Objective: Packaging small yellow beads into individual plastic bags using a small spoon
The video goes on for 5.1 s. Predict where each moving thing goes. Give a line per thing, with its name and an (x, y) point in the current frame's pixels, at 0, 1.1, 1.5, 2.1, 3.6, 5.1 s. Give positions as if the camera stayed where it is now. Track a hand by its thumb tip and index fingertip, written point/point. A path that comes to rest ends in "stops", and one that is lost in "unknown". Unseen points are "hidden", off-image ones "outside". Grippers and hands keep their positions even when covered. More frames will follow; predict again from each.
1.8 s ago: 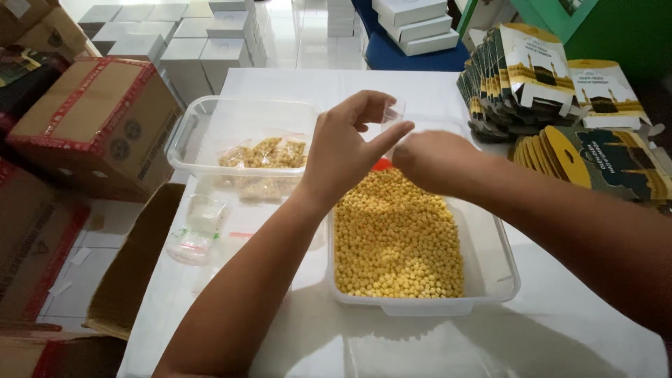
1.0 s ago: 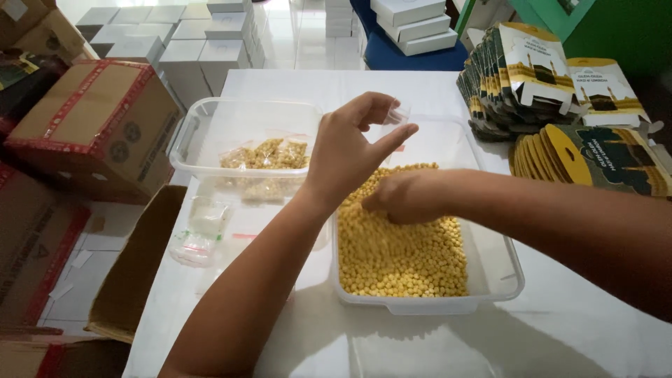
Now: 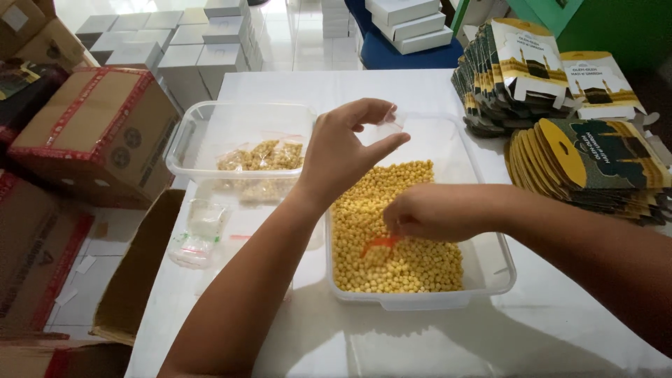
red plastic spoon: (391, 240) (462, 140) (455, 126) (465, 115) (455, 127) (431, 124)
small clear zip bag: (388, 126) (391, 146) stops
left hand: (407, 136)/(395, 109) (414, 158)/(402, 136) (414, 168)/(405, 132) (416, 164)/(408, 134) (415, 164)/(407, 135) (416, 165)/(403, 139)
right hand: (397, 231)/(398, 239) (481, 136)/(480, 140) (473, 118)/(473, 127) (482, 108)/(509, 120) (471, 123)/(475, 134) (452, 111)/(459, 117)

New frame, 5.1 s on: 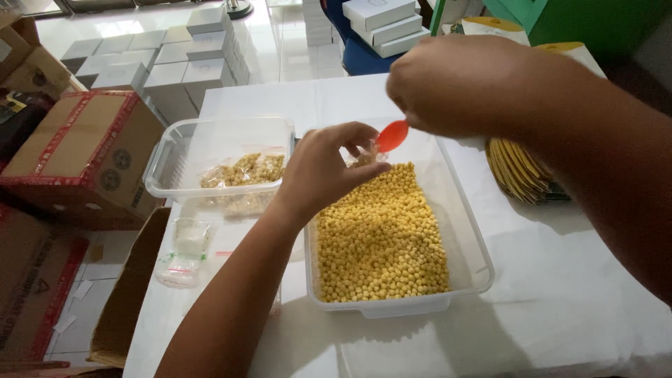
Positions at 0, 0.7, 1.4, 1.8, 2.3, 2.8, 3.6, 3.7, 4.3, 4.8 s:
red plastic spoon: (400, 128) (380, 233) (437, 125) (424, 121) (419, 118) (418, 144) (393, 240) stops
small clear zip bag: (364, 155) (353, 127) (359, 144) (362, 149) (363, 149) (364, 144) (366, 165) (371, 159) (380, 150) (381, 152)
left hand: (391, 169)/(377, 144) (369, 123)/(360, 103) (386, 156)/(372, 124) (389, 161)/(376, 127) (388, 161)/(375, 130) (386, 151)/(365, 137) (387, 154)/(365, 143) (383, 138)/(371, 133) (374, 127)/(371, 130) (374, 132)/(372, 133)
right hand: (420, 114)/(429, 118) (381, 223)/(393, 233) (452, 123)/(449, 129) (438, 115)/(443, 124) (436, 109)/(444, 119) (436, 137)/(434, 143) (381, 137)/(378, 147) (382, 133)/(379, 141) (395, 126)/(394, 131) (389, 133)/(392, 135)

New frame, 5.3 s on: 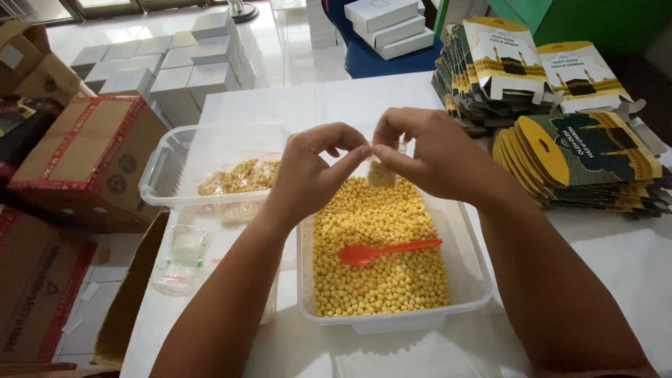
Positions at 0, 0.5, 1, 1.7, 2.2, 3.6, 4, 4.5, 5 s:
small clear zip bag: (381, 169) (354, 138) (215, 177) (215, 177) hidden hidden hidden hidden hidden
small clear zip bag: hidden hidden hidden (206, 288) (268, 181) (360, 146) (363, 140) stops
left hand: (370, 144)/(369, 148) (359, 152)/(341, 111) (205, 140)/(163, 103) (237, 325)/(221, 340) (258, 185)/(233, 187) (357, 141)/(348, 166) (360, 136)/(347, 152) (357, 145)/(347, 156) (388, 140)/(374, 123)
right hand: (375, 150)/(383, 155) (373, 132)/(381, 134) (366, 156)/(381, 161) (369, 153)/(384, 154) (371, 184)/(368, 170) (360, 149)/(362, 67) (366, 141)/(374, 152) (381, 142)/(390, 152) (383, 131)/(394, 145)

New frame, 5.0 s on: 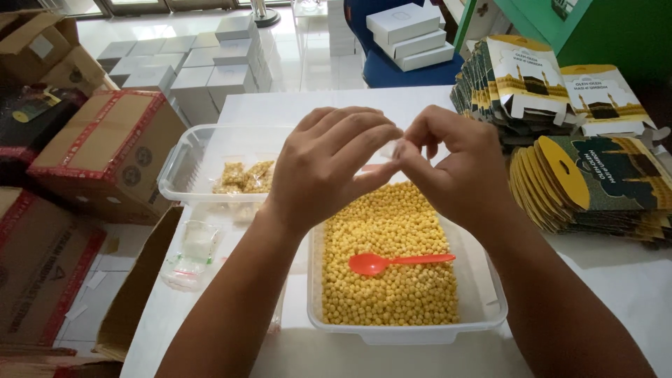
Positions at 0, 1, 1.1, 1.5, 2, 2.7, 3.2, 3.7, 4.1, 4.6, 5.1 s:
red plastic spoon: (399, 260) (399, 260) (399, 260) (399, 260) (399, 260) (376, 245) (383, 248) (393, 238) (400, 230) (438, 181) (423, 178)
small clear zip bag: (388, 151) (387, 164) (387, 167) (393, 173) (376, 141) (379, 148) (377, 161) (374, 161) (375, 162) (368, 194) (368, 196)
left hand: (408, 153)/(397, 136) (414, 166)/(404, 147) (416, 174)/(409, 156) (409, 177)/(408, 157) (392, 154)/(379, 130) (390, 160)/(380, 133) (391, 169)/(385, 143) (384, 175)/(384, 145) (386, 175)/(385, 147) (388, 205)/(380, 188) (388, 209)/(381, 189)
right hand: (404, 144)/(414, 158) (384, 147)/(406, 165) (383, 152)/(412, 170) (385, 156)/(418, 174) (409, 171)/(418, 193) (397, 247)/(398, 250) (396, 241)/(397, 245) (411, 226)/(409, 230) (419, 222)/(423, 227) (451, 182)/(464, 188) (438, 173)/(451, 183)

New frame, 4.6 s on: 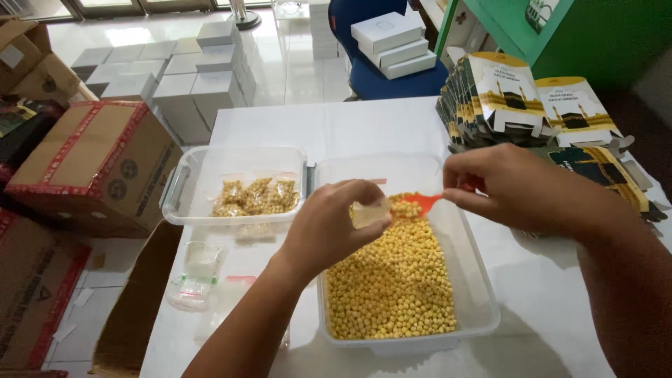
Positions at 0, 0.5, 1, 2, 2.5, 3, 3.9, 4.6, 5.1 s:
red plastic spoon: (433, 198) (418, 197) (413, 193) (412, 234) (434, 193) (420, 196) (386, 174) (423, 140) (375, 280)
small clear zip bag: (370, 213) (368, 214) (366, 215) (367, 204) (369, 215) (371, 214) (371, 200) (365, 192) (366, 185)
left hand: (389, 223)/(380, 207) (388, 225)/(381, 207) (383, 215)/(380, 206) (386, 212)/(380, 189) (391, 227)/(380, 209) (391, 231)/(381, 204) (388, 208)/(378, 189) (386, 187)/(375, 180) (381, 190)/(376, 173)
right hand: (444, 200)/(456, 204) (433, 192)/(445, 201) (435, 188)/(434, 195) (423, 232)/(432, 241) (449, 189)/(455, 198) (436, 189)/(460, 200) (390, 194)/(400, 199) (438, 140)/(445, 155) (384, 271)/(394, 277)

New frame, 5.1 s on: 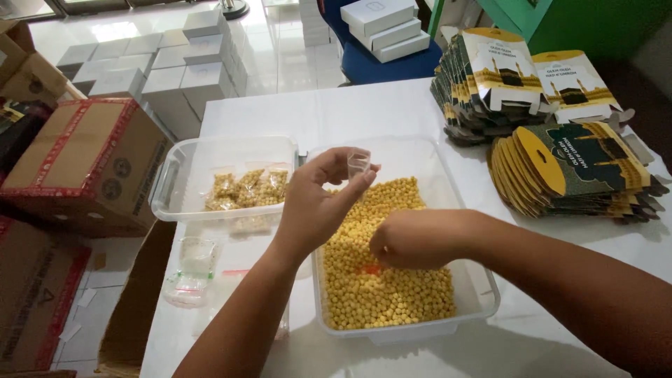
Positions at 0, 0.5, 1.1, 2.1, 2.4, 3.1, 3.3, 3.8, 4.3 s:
red plastic spoon: (373, 268) (419, 201) (427, 167) (424, 167) (432, 175) (390, 267) stops
small clear zip bag: (359, 170) (360, 183) (365, 196) (365, 198) (364, 191) (372, 197) (379, 187) (385, 190) (385, 193)
left hand: (374, 174)/(369, 158) (382, 188)/(377, 173) (384, 206)/(379, 175) (385, 204)/(380, 176) (379, 199)/(365, 184) (381, 184)/(372, 182) (378, 181)/(376, 180) (371, 177)/(367, 180) (375, 183)/(374, 187)
right hand: (382, 258)/(392, 263) (430, 200)/(431, 215) (440, 165)/(445, 168) (438, 166)/(449, 168) (449, 174)/(456, 175) (388, 181)/(390, 188) (391, 175)/(399, 177) (394, 176)/(403, 179) (384, 183)/(395, 187)

